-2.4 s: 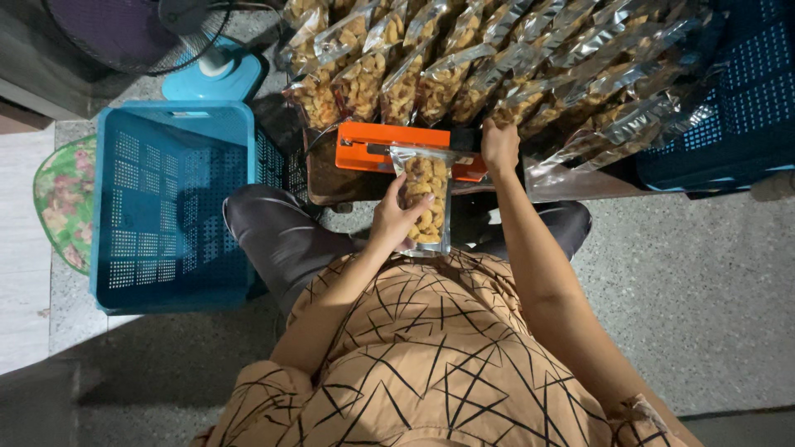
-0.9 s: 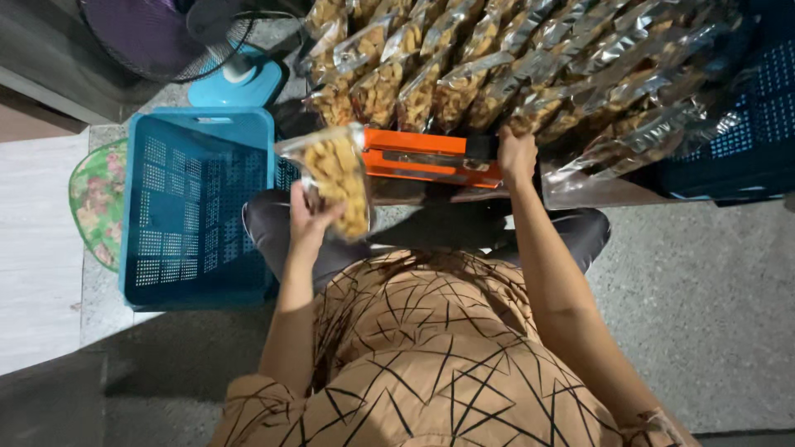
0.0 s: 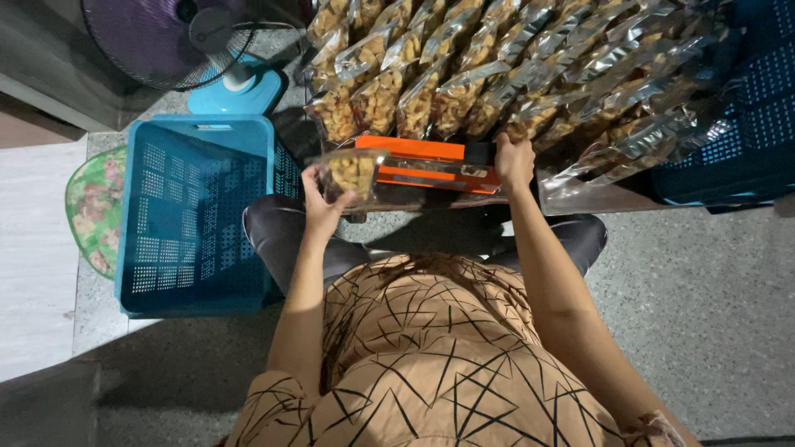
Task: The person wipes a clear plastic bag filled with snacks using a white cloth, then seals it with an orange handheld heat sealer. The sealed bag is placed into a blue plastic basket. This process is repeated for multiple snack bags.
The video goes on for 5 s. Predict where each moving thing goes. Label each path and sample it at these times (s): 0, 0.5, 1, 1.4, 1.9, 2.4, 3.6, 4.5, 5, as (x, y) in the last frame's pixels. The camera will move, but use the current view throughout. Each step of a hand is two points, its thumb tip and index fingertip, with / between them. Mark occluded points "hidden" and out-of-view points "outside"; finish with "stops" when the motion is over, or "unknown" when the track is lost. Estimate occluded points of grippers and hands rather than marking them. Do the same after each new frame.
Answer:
orange heat sealer: (429, 164) (432, 162) (436, 159) (436, 159) (435, 158) (459, 157) stops
blue plastic basket: (748, 112) (748, 112) (748, 112) (748, 112) (748, 112) (748, 112) (748, 112) outside outside
white cloth: (785, 207) (785, 207) (785, 207) (785, 207) (785, 207) (785, 207) outside outside hidden
left hand: (353, 193)/(322, 167) (378, 225)/(375, 214) (439, 183)/(442, 150) (433, 182)/(442, 149) (432, 178)/(439, 150) (451, 164)/(450, 143) outside outside outside
right hand: (501, 135)/(508, 143) (511, 125)/(518, 131) (509, 132)/(523, 137) (510, 131)/(514, 138) (508, 131)/(510, 136) (582, 142)/(584, 138) outside outside outside

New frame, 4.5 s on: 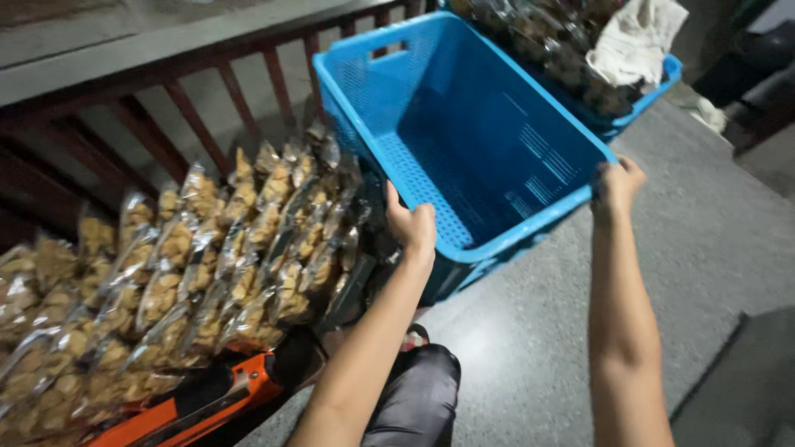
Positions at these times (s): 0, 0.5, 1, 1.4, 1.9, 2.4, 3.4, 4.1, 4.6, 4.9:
blue plastic basket: (462, 143) (509, 133) (338, 293) outside outside outside outside outside outside outside
left hand: (423, 203)/(391, 169) (436, 216)/(396, 154) (212, 382)/(66, 266) unknown
right hand: (604, 161)/(605, 153) (735, 130)/(742, 109) unknown

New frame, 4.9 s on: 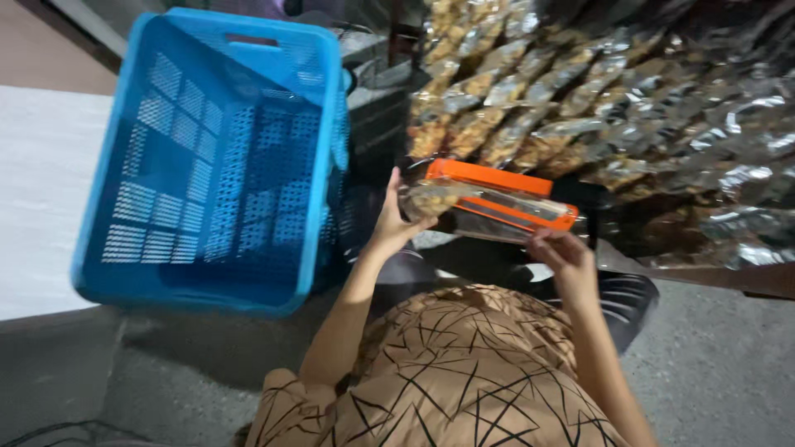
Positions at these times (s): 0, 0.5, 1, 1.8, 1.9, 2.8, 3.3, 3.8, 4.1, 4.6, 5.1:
clear snack bag: (432, 199) (489, 238) (523, 263) (496, 239) (496, 235) (486, 241) stops
left hand: (437, 225)/(397, 172) (510, 260)/(490, 206) (580, 285)/(546, 233) (516, 226)/(494, 222) (515, 225)/(493, 222) (507, 227)/(486, 223) (503, 224)/(486, 222) (510, 227)/(488, 226) stops
right hand: (537, 241)/(536, 235) (593, 201)/(596, 180) (648, 198)/(639, 189) (602, 153)/(610, 154) (596, 158)/(605, 157) (566, 182)/(558, 188) (569, 179)/(564, 189) (575, 179)/(572, 191) (575, 179)/(572, 189) (576, 178)/(574, 189) (574, 180)/(573, 182)

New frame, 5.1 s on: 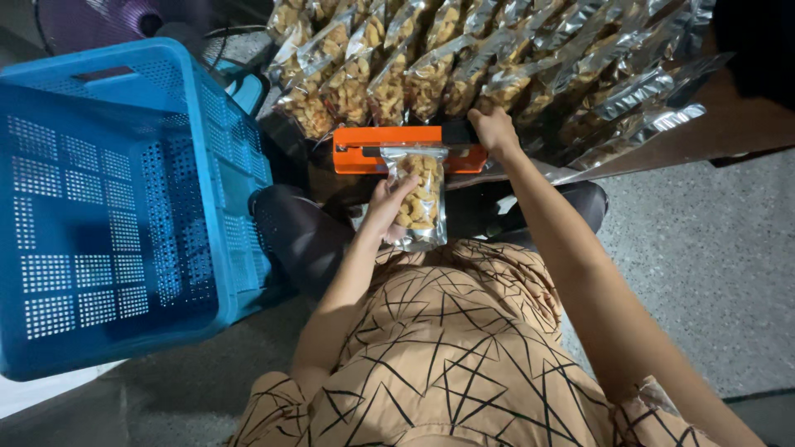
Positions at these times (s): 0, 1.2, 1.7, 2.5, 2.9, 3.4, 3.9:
clear snack bag: (417, 196) (405, 207) (421, 198) stops
left hand: (415, 181)/(404, 185) (412, 200)/(390, 199) (420, 186)/(407, 190) (418, 183)/(410, 187) (418, 183)/(408, 188) (419, 183)/(407, 188) (419, 182)/(413, 184)

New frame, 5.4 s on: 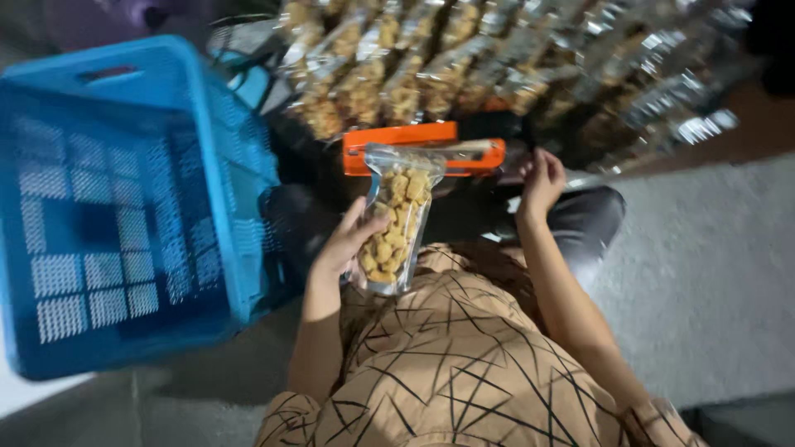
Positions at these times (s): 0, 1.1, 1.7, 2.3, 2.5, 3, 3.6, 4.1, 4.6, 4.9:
orange heat sealer: (425, 148) (425, 148) (425, 148) (425, 148) (425, 148) (425, 148) (400, 161) stops
clear snack bag: (396, 220) (149, 185) (127, 159) (114, 145) stops
clear snack bag: hidden hidden hidden hidden (574, 132) (592, 199) (406, 216) stops
left hand: (385, 219)/(378, 201) (139, 235)/(90, 232) (101, 161)/(96, 166) (194, 125)/(178, 116) (370, 160)/(375, 156) (548, 238)/(553, 177) (408, 204)/(413, 196) stops
right hand: (533, 152)/(527, 151) (182, 219)/(161, 162) (157, 181)/(152, 149) (302, 133)/(292, 124) (583, 135)/(577, 116) (618, 191)/(620, 182) (470, 105)/(474, 118) (476, 118)/(476, 122) (478, 125)/(481, 119) (476, 122)/(481, 129)

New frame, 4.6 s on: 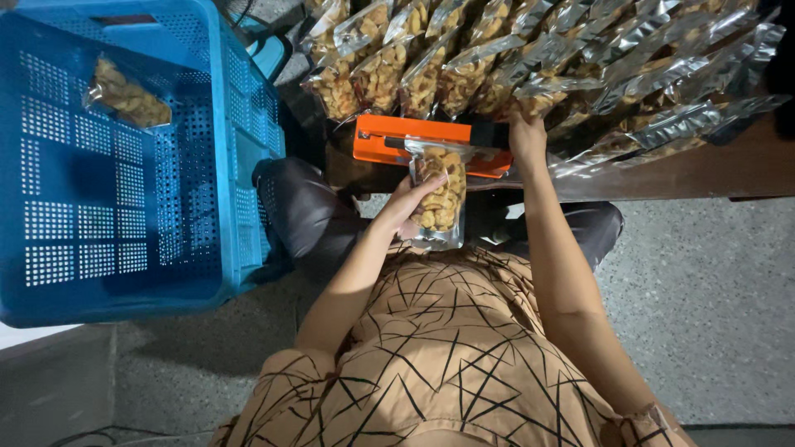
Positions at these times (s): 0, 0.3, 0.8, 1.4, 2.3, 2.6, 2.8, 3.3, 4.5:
left hand: (441, 178)/(445, 174) (440, 177)/(443, 172) (440, 174)/(443, 170) (438, 170)/(445, 166) (437, 171)/(444, 169) (435, 169)/(441, 166) (436, 167)/(442, 165) (437, 160)/(443, 159) (445, 163)/(448, 158)
right hand: (514, 111)/(515, 106) (512, 108)/(514, 116) (511, 108)/(519, 120) (509, 107)/(519, 116) (505, 108)/(511, 117) (503, 106)/(511, 118) (502, 105)/(511, 115) (503, 94)/(514, 109) (522, 84)/(516, 91)

